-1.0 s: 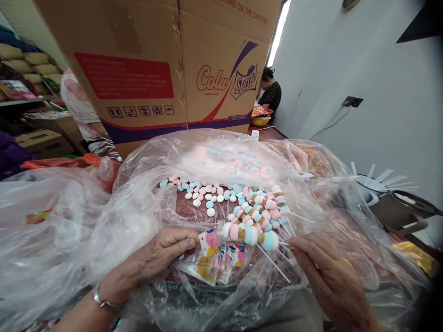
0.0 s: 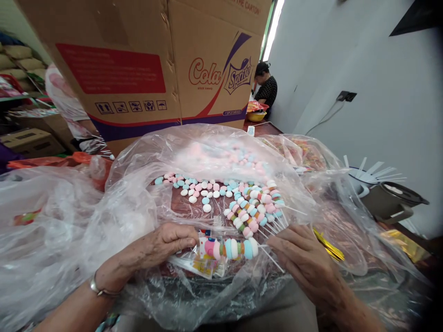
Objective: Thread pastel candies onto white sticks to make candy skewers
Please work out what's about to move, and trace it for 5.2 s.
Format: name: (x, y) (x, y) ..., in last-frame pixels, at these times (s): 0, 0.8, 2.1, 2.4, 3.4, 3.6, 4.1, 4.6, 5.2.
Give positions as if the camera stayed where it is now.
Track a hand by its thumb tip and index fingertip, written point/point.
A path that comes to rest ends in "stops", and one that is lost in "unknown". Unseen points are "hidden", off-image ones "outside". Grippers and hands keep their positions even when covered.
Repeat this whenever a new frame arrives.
pastel candy skewer: (233, 249) (227, 246) (215, 261) (215, 263) (209, 260) (207, 263) (209, 264) (206, 261) (206, 267)
printed clear candy wrapper: (201, 249) (200, 245) (198, 259) (198, 258) (200, 260) (199, 267) (202, 265) (200, 261) (200, 266)
left hand: (198, 243)/(192, 257) (196, 242)/(191, 255) (211, 277)/(212, 268) (207, 277)/(206, 264) (202, 279)/(208, 254) (193, 281)/(207, 266) (199, 281)/(212, 273) (204, 268)/(207, 261) (203, 269)/(206, 269)
right hand: (277, 246)/(266, 248) (269, 248)/(261, 254) (254, 263)/(248, 277) (254, 270)/(245, 272) (237, 259)/(235, 272) (236, 256)/(232, 269) (240, 262)/(241, 280) (235, 262)/(229, 276) (234, 270)/(232, 289)

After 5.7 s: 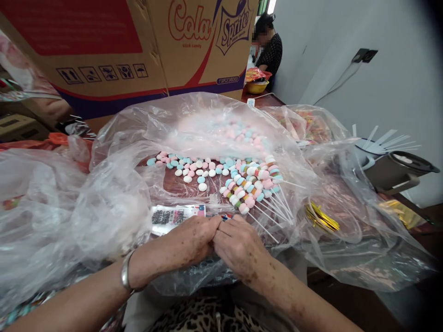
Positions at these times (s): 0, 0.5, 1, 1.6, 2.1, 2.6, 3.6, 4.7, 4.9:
pastel candy skewer: (200, 242) (200, 243) (197, 248) (201, 250) (194, 246) (215, 237) (211, 246) (214, 255) (214, 256)
printed clear candy wrapper: (195, 244) (194, 248) (194, 250) (197, 254) (191, 249) (214, 237) (210, 247) (213, 256) (213, 257)
left hand: (210, 241)/(213, 241) (225, 216)/(220, 233) (216, 199)/(210, 217) (226, 219)/(216, 227) (225, 221)/(217, 238) (229, 241)/(225, 250) (230, 231)/(219, 249) unknown
right hand: (217, 231)/(217, 246) (228, 221)/(229, 234) (211, 226)/(219, 218) (218, 221)/(227, 220) (232, 220)/(221, 211) (227, 238)/(232, 249) (335, 215)/(327, 219) (322, 202)/(327, 212) (331, 207)/(335, 219)

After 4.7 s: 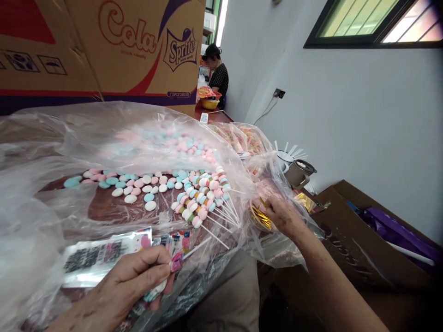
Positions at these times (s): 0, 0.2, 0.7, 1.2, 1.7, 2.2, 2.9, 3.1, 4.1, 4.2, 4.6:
pastel candy skewer: (154, 289) (154, 291) (155, 293) (153, 291) (162, 277) (159, 269) (170, 230) (173, 221) hidden hidden hidden
printed clear candy wrapper: (152, 291) (153, 293) (153, 295) (152, 293) (160, 282) (158, 272) (170, 230) (173, 221) hidden hidden hidden
gold twist tie: hidden hidden (256, 209) (270, 196) (172, 240) (167, 242) hidden hidden hidden hidden hidden
printed clear candy wrapper: hidden hidden hidden hidden hidden hidden hidden hidden (97, 270) (106, 267) (119, 260)
right hand: (260, 203)/(264, 211) (265, 206)/(268, 216) (263, 216)/(265, 222) (270, 203)/(271, 211) (184, 242)/(185, 258) (174, 258)/(171, 258) (180, 234)/(177, 247) (186, 210)/(186, 224) (140, 250)/(137, 261) (151, 241)/(147, 251) (149, 236)/(143, 228)

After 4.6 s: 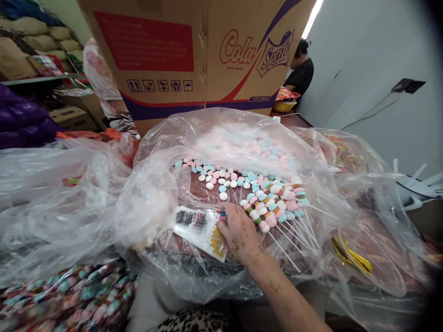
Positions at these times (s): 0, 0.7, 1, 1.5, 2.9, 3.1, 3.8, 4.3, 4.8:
printed clear candy wrapper: (201, 229) (213, 237) (217, 247) (234, 245) (217, 228) (218, 230) (212, 233) (206, 237) (208, 237)
pastel candy skewer: hidden hidden hidden hidden (264, 228) (260, 234) (258, 235) stops
right hand: (222, 220)/(218, 211) (232, 218)/(223, 219) (241, 223)/(239, 239) (258, 226)/(266, 254) (311, 243)/(297, 239) (311, 245)/(297, 242) (308, 245)/(296, 241) (308, 247)/(294, 244) (306, 247)/(292, 243)

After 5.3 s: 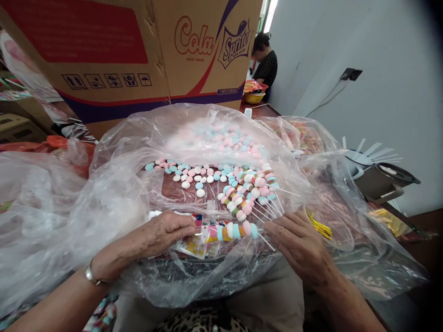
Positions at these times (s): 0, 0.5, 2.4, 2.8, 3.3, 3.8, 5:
printed clear candy wrapper: (195, 235) (196, 233) hidden (201, 244) (202, 241) (208, 243) (206, 250)
pastel candy skewer: (231, 231) (229, 229) (216, 233) (212, 242) (210, 241) (210, 243) (211, 245)
right hand: (273, 230)/(262, 231) (269, 228)/(258, 229) (237, 233)/(233, 241) (241, 236)/(233, 237) (235, 239)/(231, 245) (228, 239)/(226, 243) (244, 212)/(235, 200)

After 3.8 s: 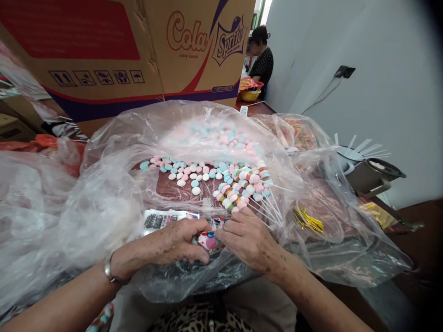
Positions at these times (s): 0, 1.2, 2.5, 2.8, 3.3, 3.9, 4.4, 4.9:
printed clear candy wrapper: (202, 240) (200, 246) (204, 235) (196, 250) (188, 256) (186, 263) (199, 235) (206, 244)
pastel candy skewer: (205, 240) (204, 241) (206, 231) (200, 245) (192, 254) (189, 261) (202, 235) (208, 244)
left hand: (212, 260)/(209, 247) (220, 215)/(210, 234) (221, 221)/(217, 224) (219, 219)/(214, 230) (221, 237)/(219, 250) (226, 249)/(215, 262) (221, 233)/(214, 246) (225, 231)/(216, 243)
right hand: (222, 235)/(220, 239) (237, 208)/(228, 197) (225, 217)/(224, 220) (218, 224)/(219, 226) (224, 228)/(218, 237) (222, 248)/(216, 246) (301, 207)/(293, 214) unknown

